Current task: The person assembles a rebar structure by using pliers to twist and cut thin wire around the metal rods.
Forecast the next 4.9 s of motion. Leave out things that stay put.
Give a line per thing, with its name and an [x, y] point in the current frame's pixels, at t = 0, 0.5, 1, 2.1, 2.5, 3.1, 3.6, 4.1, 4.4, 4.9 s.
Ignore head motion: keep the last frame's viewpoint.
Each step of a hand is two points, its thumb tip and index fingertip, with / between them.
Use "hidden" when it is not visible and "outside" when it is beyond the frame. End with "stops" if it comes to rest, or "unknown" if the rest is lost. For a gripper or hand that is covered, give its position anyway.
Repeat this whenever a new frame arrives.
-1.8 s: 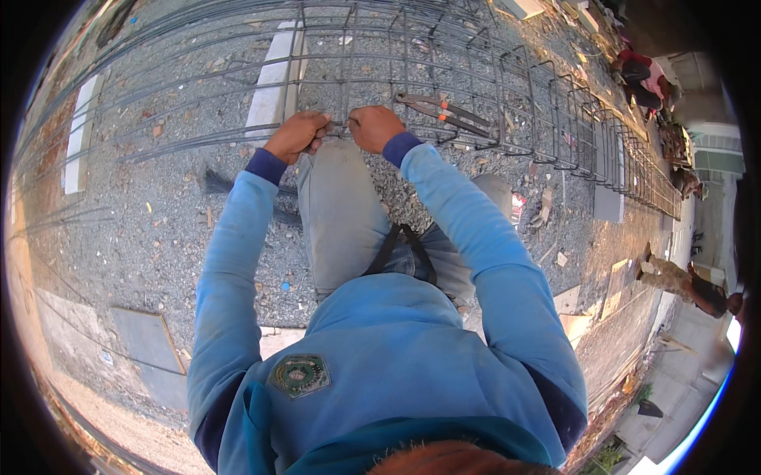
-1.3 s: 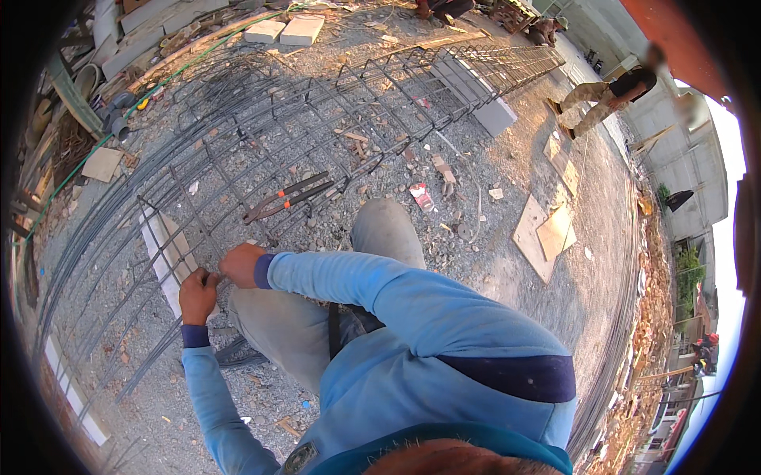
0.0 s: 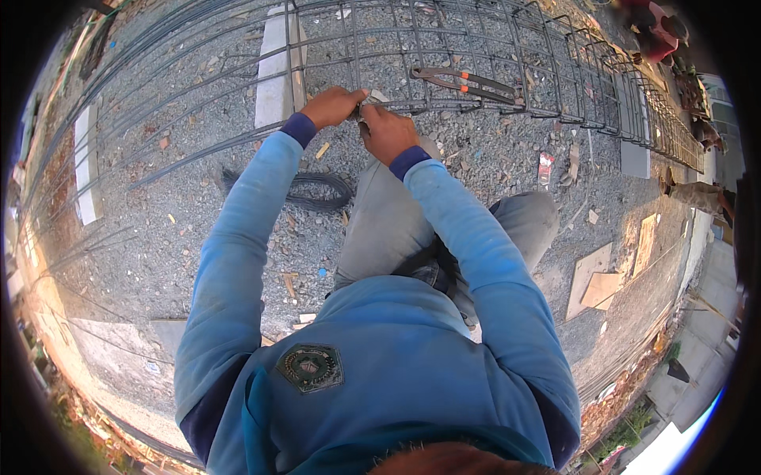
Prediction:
pliers with black and orange handles: [465, 82] [465, 82] [465, 82] [468, 82] [442, 109] [375, 168] [377, 173] [384, 148] [402, 118] [399, 155]
thin piece of tie wire: [361, 108] [362, 105] [359, 124] [374, 141] [372, 146] hidden hidden hidden hidden hidden
left hand: [371, 95]/[352, 109] [367, 91]/[351, 115] [362, 114]/[348, 119] [363, 93]/[354, 98] [347, 132]/[356, 135] [377, 127]/[397, 129] [385, 128]/[394, 134] [383, 115]/[386, 124] [397, 95]/[405, 107] [385, 114]/[395, 125]
right hand: [363, 127]/[368, 119] [361, 117]/[372, 112] [359, 145]/[360, 142] [481, 92]/[479, 58] [447, 127]/[434, 124] [386, 179]/[371, 179] [373, 188]/[366, 198] [404, 177]/[401, 187] [433, 148]/[419, 106] [412, 206]/[428, 170]

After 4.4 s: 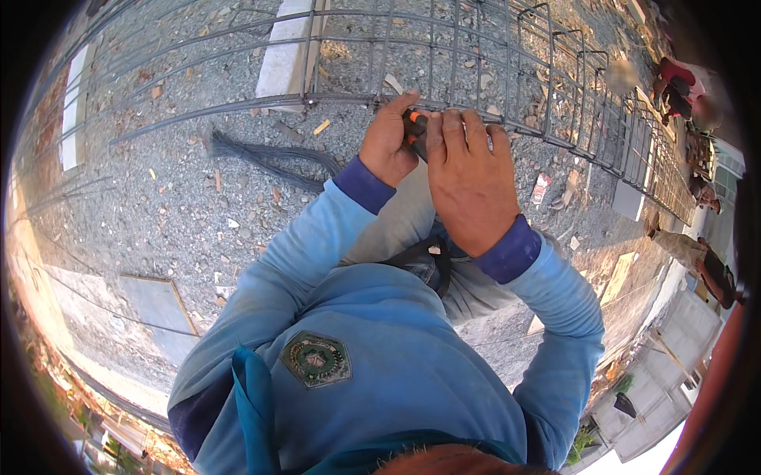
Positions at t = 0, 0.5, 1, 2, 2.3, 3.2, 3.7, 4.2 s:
pliers with black and orange handles: [415, 125] [400, 159] [394, 155] [346, 166] [335, 163] [384, 173] [435, 139] [420, 146]
left hand: [413, 94]/[419, 110] [394, 111]/[402, 124] [388, 106]/[398, 121] [368, 127]/[358, 134] [365, 133]/[356, 140] [397, 126]/[400, 146] [418, 97]/[428, 116] [414, 112]/[423, 129]
right hand: [443, 169]/[440, 122] [404, 215]/[427, 180] [394, 211]/[408, 198] [320, 195]/[341, 182] [314, 190]/[327, 183] [386, 188]/[371, 205] [463, 171]/[470, 149] [438, 184]/[447, 180]

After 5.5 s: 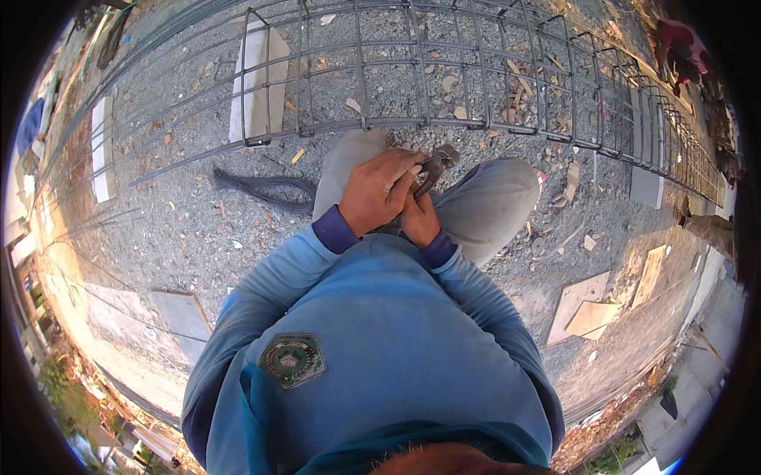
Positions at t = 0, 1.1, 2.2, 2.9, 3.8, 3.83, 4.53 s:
pliers with black and orange handles: [428, 178] [452, 102] [450, 99] [450, 99] hidden hidden hidden
thin piece of tie wire: hidden [333, 89] [338, 85] [331, 71] [307, 54] stops
left hand: [413, 169]/[419, 157] [317, 81]/[335, 70] [328, 80]/[330, 77] [331, 78]/[321, 77] [298, 53]/[295, 54] [297, 51]/[294, 53] [297, 71]/[300, 52]
right hand: [401, 181]/[388, 171] [430, 113]/[443, 87] [366, 22]/[363, 19] [338, 48]/[330, 51] [318, 56]/[327, 53] [318, 57]/[327, 53] [306, 61]/[318, 59]

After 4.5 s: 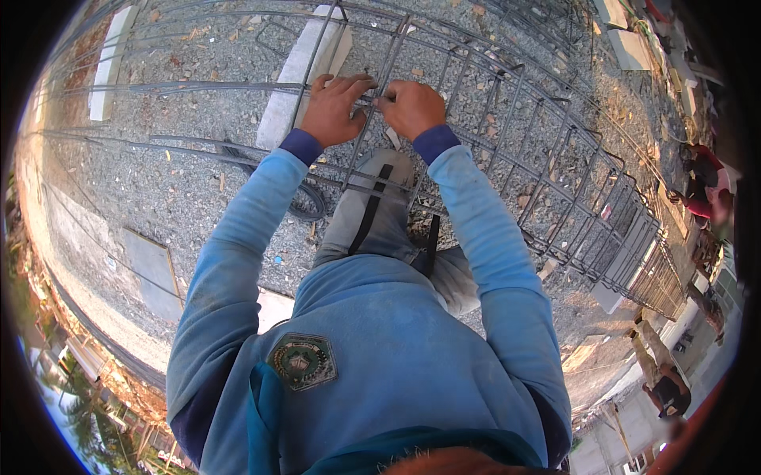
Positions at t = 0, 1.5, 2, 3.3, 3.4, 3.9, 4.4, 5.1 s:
pliers with black and orange handles: hidden hidden hidden [494, 225] [497, 236] [496, 224] [538, 212] [431, 92]
left hand: [360, 106]/[372, 87] [348, 95]/[364, 101] [369, 98]/[373, 112] [358, 83]/[360, 94] [358, 81]/[359, 91] [352, 86]/[359, 85] [363, 93]/[365, 91] [379, 107]/[381, 102]
right hand: [374, 102]/[387, 101] [367, 109]/[389, 102] [394, 111]/[403, 113] [473, 206]/[489, 186] [473, 218]/[489, 199] [474, 206]/[492, 192] [517, 189]/[519, 191] [458, 93]/[434, 79]

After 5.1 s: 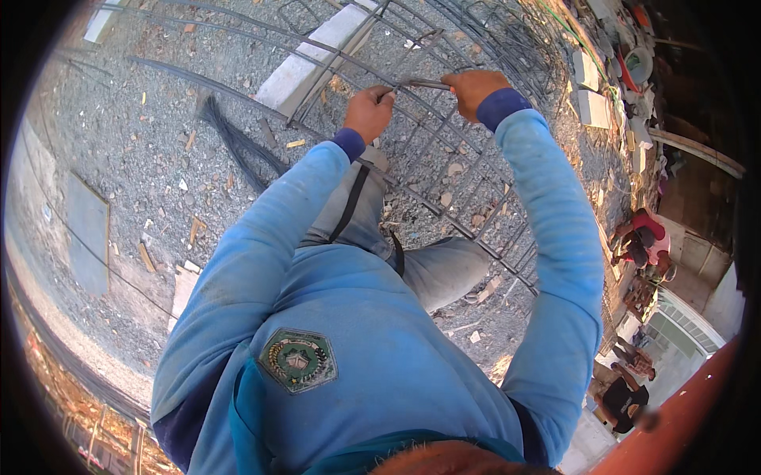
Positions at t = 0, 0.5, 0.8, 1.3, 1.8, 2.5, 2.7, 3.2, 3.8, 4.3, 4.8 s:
pliers with black and orange handles: [458, 85] [457, 82] [458, 85] [446, 106] [452, 80] [436, 122] [440, 117] [458, 90] [443, 111] [451, 106] [441, 106]
left hand: [391, 94]/[391, 92] [393, 96]/[392, 95] [394, 95]/[393, 93] [420, 121]/[420, 82] [447, 92]/[451, 75] [424, 116]/[417, 118] [424, 84]/[442, 98] [427, 71]/[445, 81] [426, 80]/[439, 90] [421, 72]/[438, 83] [422, 73]/[437, 86]
right hand: [466, 99]/[447, 84] [469, 96]/[451, 80] [458, 90]/[445, 79] [460, 118]/[460, 110] [485, 75]/[476, 60] [440, 164]/[460, 167] [448, 158]/[468, 167] [504, 96]/[501, 83] [482, 139]/[487, 134] [491, 125]/[495, 118] [458, 142]/[472, 149]

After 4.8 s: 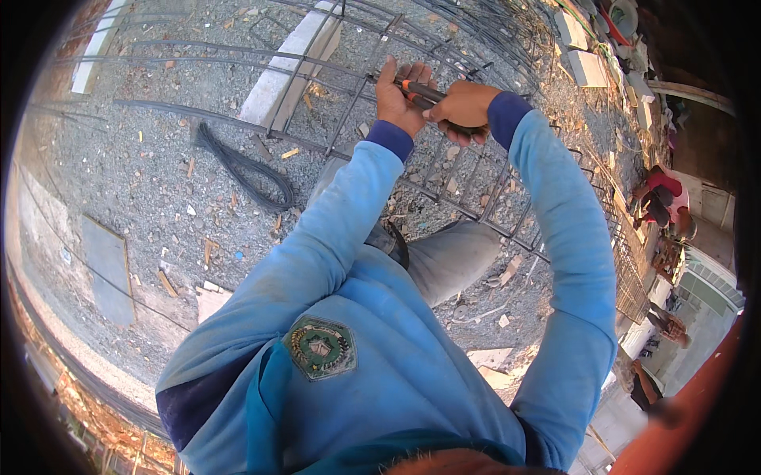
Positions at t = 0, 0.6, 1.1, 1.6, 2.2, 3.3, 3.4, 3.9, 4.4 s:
pliers with black and orange handles: [413, 90] [417, 74] [423, 78] [413, 91] [429, 164] [417, 204] [418, 205] [439, 209] [484, 180]
left hand: [389, 62]/[408, 71] [383, 51]/[402, 55] [391, 55]/[414, 64] [386, 65]/[405, 74] [444, 126]/[443, 127] [414, 183]/[415, 189] [414, 185]/[414, 192] [419, 180]/[420, 189] [414, 184]/[418, 192]
right hand: [435, 123]/[453, 128] [463, 84]/[462, 70] [453, 105]/[474, 103] [446, 111]/[458, 114] [420, 209]/[427, 207] [425, 234]/[425, 232] [426, 236]/[427, 233] [450, 243]/[458, 238] [487, 213]/[493, 214]

